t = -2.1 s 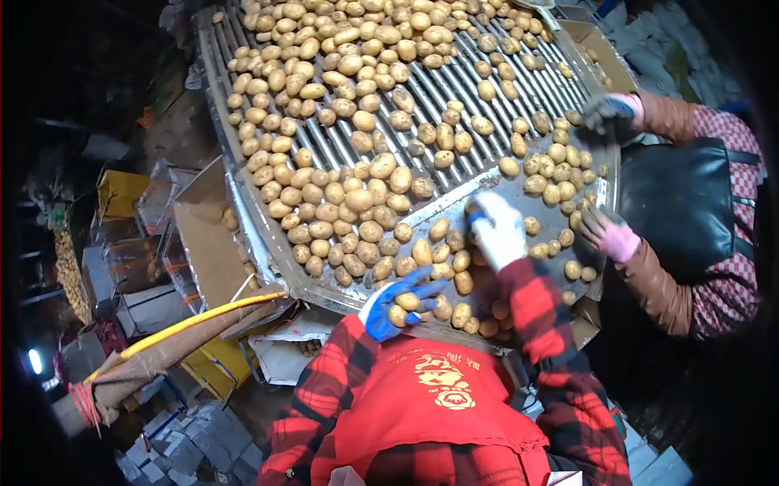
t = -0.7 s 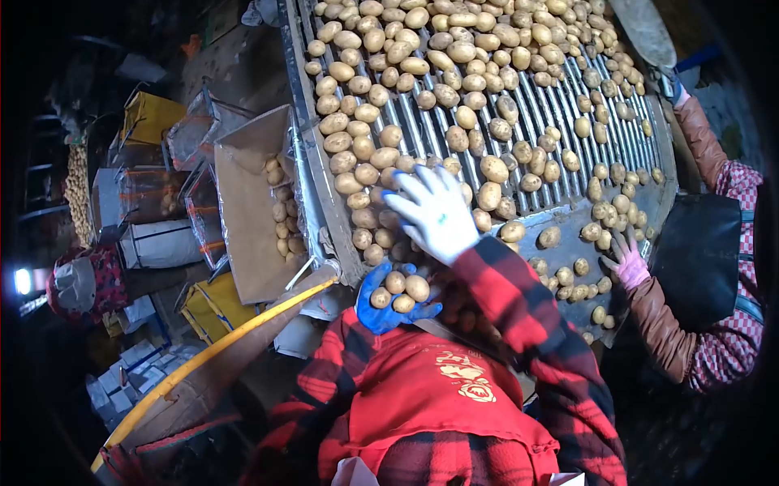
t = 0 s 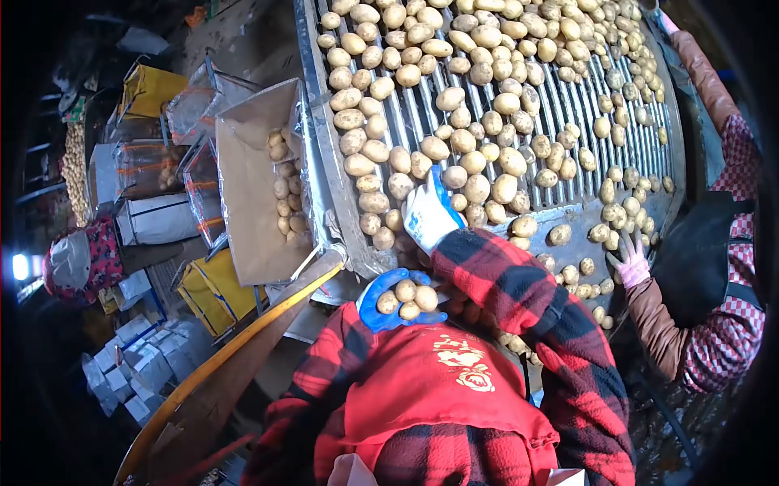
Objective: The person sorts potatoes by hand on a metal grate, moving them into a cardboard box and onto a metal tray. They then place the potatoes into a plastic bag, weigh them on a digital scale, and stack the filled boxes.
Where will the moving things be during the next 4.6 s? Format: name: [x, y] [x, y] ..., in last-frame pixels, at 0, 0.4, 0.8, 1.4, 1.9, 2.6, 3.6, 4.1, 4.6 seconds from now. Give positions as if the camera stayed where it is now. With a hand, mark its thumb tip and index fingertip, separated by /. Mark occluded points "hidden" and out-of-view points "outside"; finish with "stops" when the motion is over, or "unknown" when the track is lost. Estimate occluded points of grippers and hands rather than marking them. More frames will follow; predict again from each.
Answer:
handful of small potatoes: [408, 299] [392, 296] [374, 304] [407, 296] [403, 301] [529, 404] hidden hidden hidden
left hand: [396, 279]/[423, 277] [386, 278]/[404, 273] [363, 284]/[395, 276] [390, 282]/[424, 277] [390, 285]/[408, 296] [538, 390]/[545, 398] [496, 356]/[494, 356] [455, 242]/[463, 220] [470, 136]/[459, 103]
right hand: [423, 218]/[419, 214] [403, 282]/[398, 263] [395, 224]/[390, 219] [465, 225]/[456, 213] [468, 301]/[463, 282] [540, 422]/[540, 403] [496, 398]/[502, 384] [493, 392]/[504, 377] [499, 374]/[513, 358]

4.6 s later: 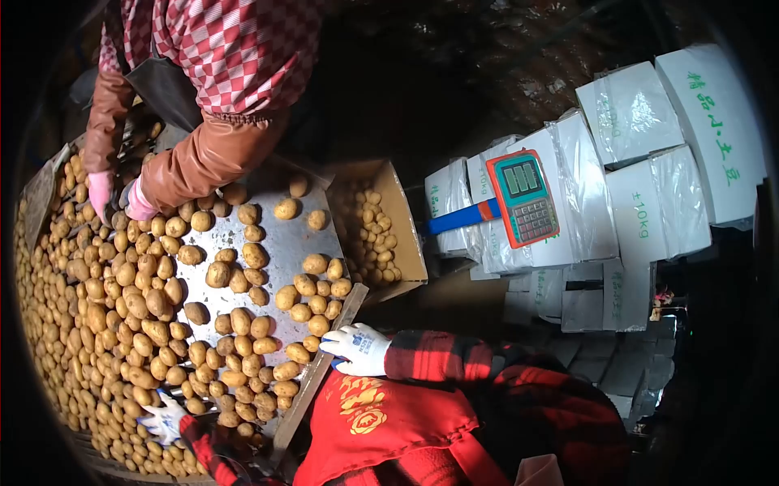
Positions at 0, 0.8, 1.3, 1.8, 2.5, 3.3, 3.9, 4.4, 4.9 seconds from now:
left hand: [157, 393]/[141, 403] [218, 389]/[191, 384] [233, 442]/[213, 433] [213, 449]/[199, 442] [194, 428]/[178, 417] [175, 435]/[168, 421] [178, 446]/[171, 430] [166, 448]/[160, 429] [207, 455]/[196, 443]
right hand: [339, 366]/[324, 347] [184, 387]/[158, 381] [197, 407]/[174, 406] [188, 424]/[159, 416] [139, 333]/[129, 328] [156, 427]/[141, 429] [152, 442]/[143, 434] [164, 414]/[142, 413] [146, 476]/[139, 475]

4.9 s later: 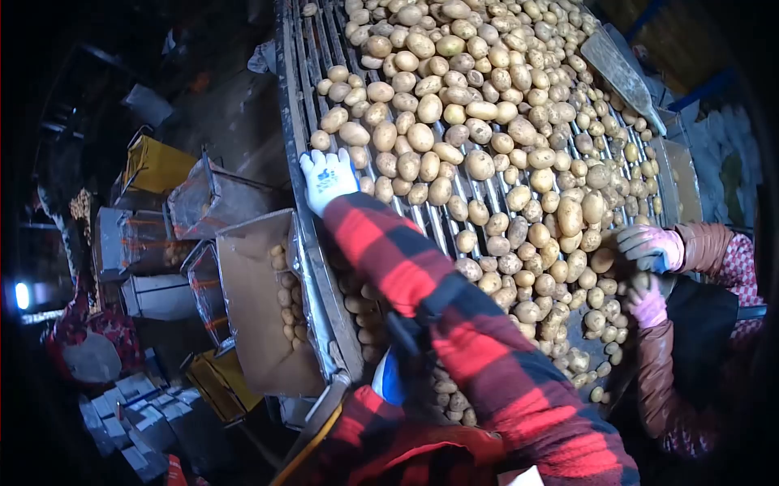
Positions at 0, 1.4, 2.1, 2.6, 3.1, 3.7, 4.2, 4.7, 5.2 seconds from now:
handful of small potatoes: hidden [432, 318] [434, 320] [423, 354] [405, 394] [420, 400] [497, 462] hidden hidden
left hand: [411, 355]/[419, 334] [419, 304]/[442, 294] [414, 304]/[441, 288] [410, 339]/[436, 325] [393, 380]/[415, 373] [413, 385]/[440, 378] [504, 457]/[513, 454] [545, 479]/[547, 469] [491, 442]/[493, 438]
right hand: [312, 177]/[309, 159] [461, 307]/[455, 281] [508, 170]/[506, 166] [423, 257]/[409, 245] [377, 276]/[363, 252] [487, 382]/[478, 370] [524, 459]/[517, 450] [554, 481]/[551, 470] [526, 479]/[537, 469]

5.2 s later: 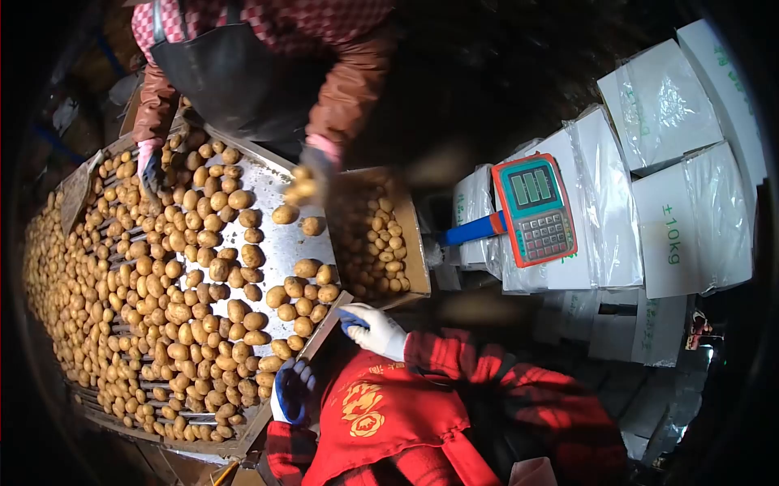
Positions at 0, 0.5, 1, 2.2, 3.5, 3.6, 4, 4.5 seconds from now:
left hand: [280, 371]/[290, 360] [243, 407]/[251, 395] [250, 403]/[259, 392] [238, 415]/[247, 396] [234, 406]/[245, 392] [233, 405]/[245, 391] [230, 410]/[239, 395] [209, 405]/[209, 389]
right hand: [346, 328]/[337, 310] [268, 406]/[250, 392] [225, 392]/[202, 385] [175, 359]/[162, 357] [183, 348]/[169, 341] [161, 343]/[150, 337] [155, 336]/[159, 333] [191, 376]/[175, 379]

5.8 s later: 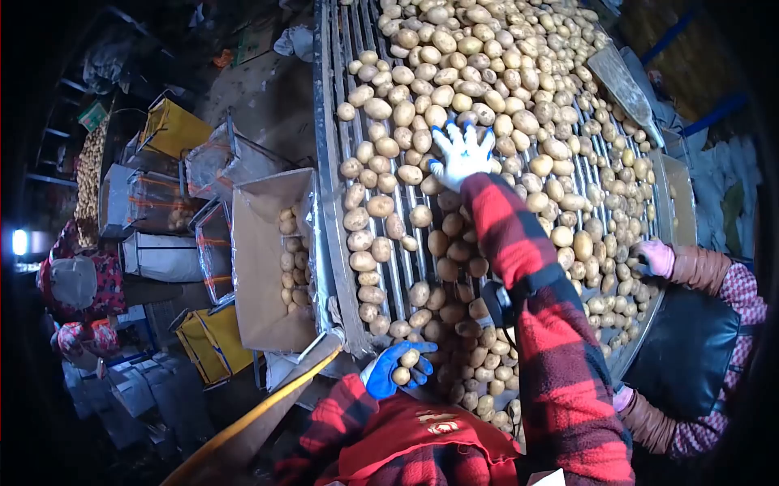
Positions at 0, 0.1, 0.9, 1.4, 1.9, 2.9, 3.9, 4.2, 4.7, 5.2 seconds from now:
handful of small potatoes: [405, 366] [409, 362] [396, 362] [398, 364] [400, 366] [401, 363] [479, 398] [493, 423] [483, 475] outside
left hand: [408, 345]/[433, 347] [411, 338]/[437, 344] [399, 347]/[424, 349] [398, 351]/[418, 351] [405, 350]/[425, 353] [409, 344]/[428, 352] [478, 370]/[498, 372] [510, 407]/[513, 409] [498, 472]/[495, 470] [507, 485]/[504, 483]
right hand: [431, 165]/[436, 135] [429, 187]/[430, 156] [402, 143]/[398, 126] [341, 75]/[338, 70] [348, 127]/[349, 121] [466, 153]/[460, 142] [498, 401]/[505, 367] [511, 423]/[511, 401] [493, 478]/[499, 459] outside/[507, 478]

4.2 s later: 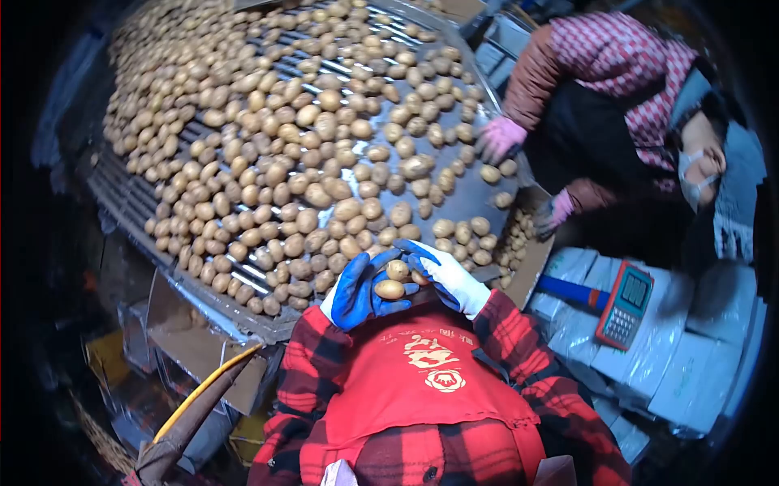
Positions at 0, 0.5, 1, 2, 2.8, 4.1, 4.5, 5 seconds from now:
handful of small potatoes: [396, 279] [493, 326] [533, 323] [502, 334] [497, 336] hidden hidden hidden
clear plastic bag: hidden hidden hidden hidden hidden [531, 247] [538, 265] [544, 256]
left hand: [363, 252]/[400, 251] [498, 309]/[501, 311] [541, 309]/[540, 310] [498, 312]/[510, 330] [499, 314]/[514, 329] [451, 311]/[448, 309] [483, 295]/[484, 294] [516, 265]/[519, 247]
right hand: [414, 263]/[401, 248] [506, 319]/[494, 299] [546, 318]/[537, 303] [510, 348]/[515, 320] [508, 350]/[515, 327] [515, 300]/[517, 299] [516, 317]/[519, 309] [523, 280]/[519, 278]

